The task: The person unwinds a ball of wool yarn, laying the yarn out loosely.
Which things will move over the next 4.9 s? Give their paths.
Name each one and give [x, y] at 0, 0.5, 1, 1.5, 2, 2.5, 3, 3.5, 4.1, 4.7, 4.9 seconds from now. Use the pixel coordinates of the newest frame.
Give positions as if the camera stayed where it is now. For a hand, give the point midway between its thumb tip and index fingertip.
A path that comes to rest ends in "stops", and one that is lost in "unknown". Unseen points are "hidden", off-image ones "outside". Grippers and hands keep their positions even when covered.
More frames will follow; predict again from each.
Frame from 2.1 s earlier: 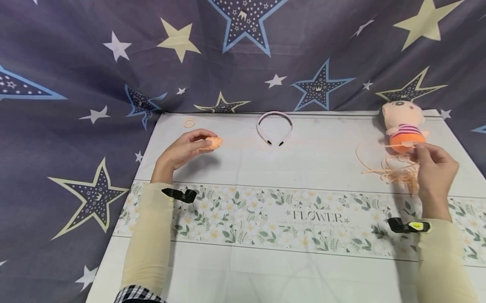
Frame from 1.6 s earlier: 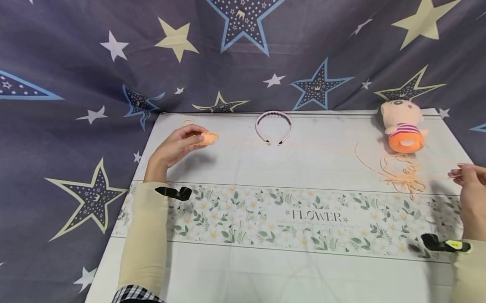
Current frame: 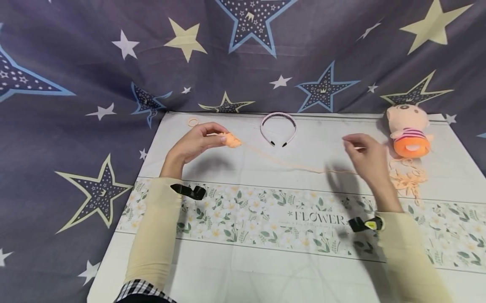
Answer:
orange yarn ball: [232, 141] [237, 141] [238, 142] [237, 135] [235, 131] [235, 137] [235, 139] [234, 133] [232, 135] [227, 135] [229, 139]
right hand: [339, 140] [266, 142] [256, 145] [263, 150] [262, 156] [279, 143] [294, 136] [305, 138] [337, 135] [382, 142] [391, 145]

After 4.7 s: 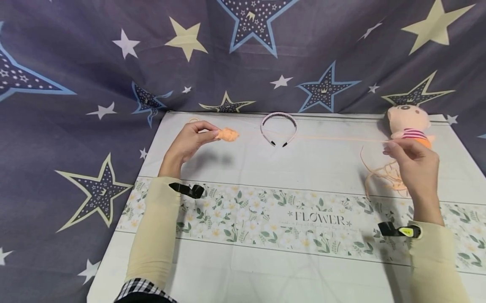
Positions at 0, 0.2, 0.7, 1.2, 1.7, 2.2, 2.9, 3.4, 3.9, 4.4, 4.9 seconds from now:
orange yarn ball: [228, 135] [229, 139] [229, 141] [224, 127] [219, 116] [219, 116] [223, 128] [227, 134] [230, 136] [232, 138] [239, 142]
left hand: [215, 132] [217, 133] [216, 134] [211, 122] [206, 115] [205, 116] [211, 123] [215, 128] [216, 132] [221, 134] [229, 137]
right hand: [383, 143] [392, 146] [403, 145] [398, 151] [388, 159] [395, 159] [423, 149] [424, 147] [422, 146] [405, 153] [371, 169]

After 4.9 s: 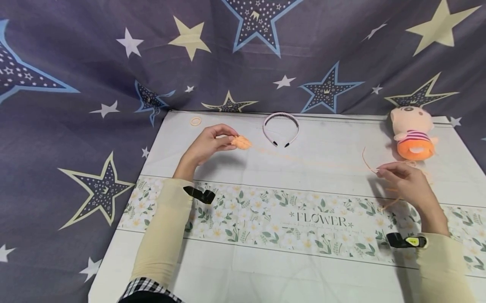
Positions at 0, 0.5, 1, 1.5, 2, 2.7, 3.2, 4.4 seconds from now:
orange yarn ball: [241, 142] [245, 142] [248, 143] [252, 145] [255, 142] [258, 135] [255, 134] [230, 138]
left hand: [231, 137] [235, 137] [237, 137] [242, 138] [245, 137] [248, 133] [247, 133] [223, 136]
right hand: [374, 170] [364, 153] [316, 141] [266, 146] [258, 146] [257, 143] [258, 143] [364, 134]

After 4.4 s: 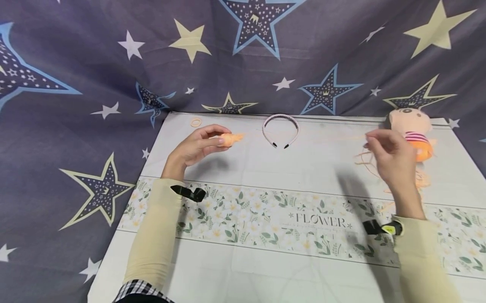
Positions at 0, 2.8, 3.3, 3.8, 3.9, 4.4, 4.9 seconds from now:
orange yarn ball: [229, 139] [218, 130] [237, 133] [250, 135] [253, 136] [250, 139] [242, 137]
left hand: [222, 137] [213, 128] [226, 132] [237, 135] [239, 135] [236, 138] [229, 135]
right hand: [362, 136] [456, 186] [417, 164] [290, 148] [273, 150] [271, 145] [331, 132]

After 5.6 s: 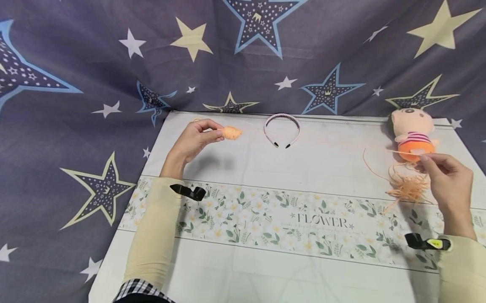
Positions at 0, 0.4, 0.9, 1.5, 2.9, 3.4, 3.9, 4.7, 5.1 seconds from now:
left hand: [218, 132] [215, 130] [213, 128] [219, 129] [224, 129] [223, 130] [217, 129] [208, 128] [208, 127]
right hand: [414, 156] [438, 165] [443, 177] [418, 162] [258, 147] [274, 139] [354, 127] [465, 164] [467, 180]

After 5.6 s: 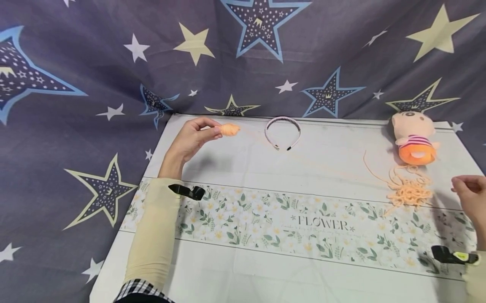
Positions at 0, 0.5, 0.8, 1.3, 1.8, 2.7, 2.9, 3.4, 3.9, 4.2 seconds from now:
right hand: [450, 177] [373, 137] [322, 132] [264, 138] [259, 135] [382, 131] [414, 137] [470, 166] [449, 182] [434, 182]

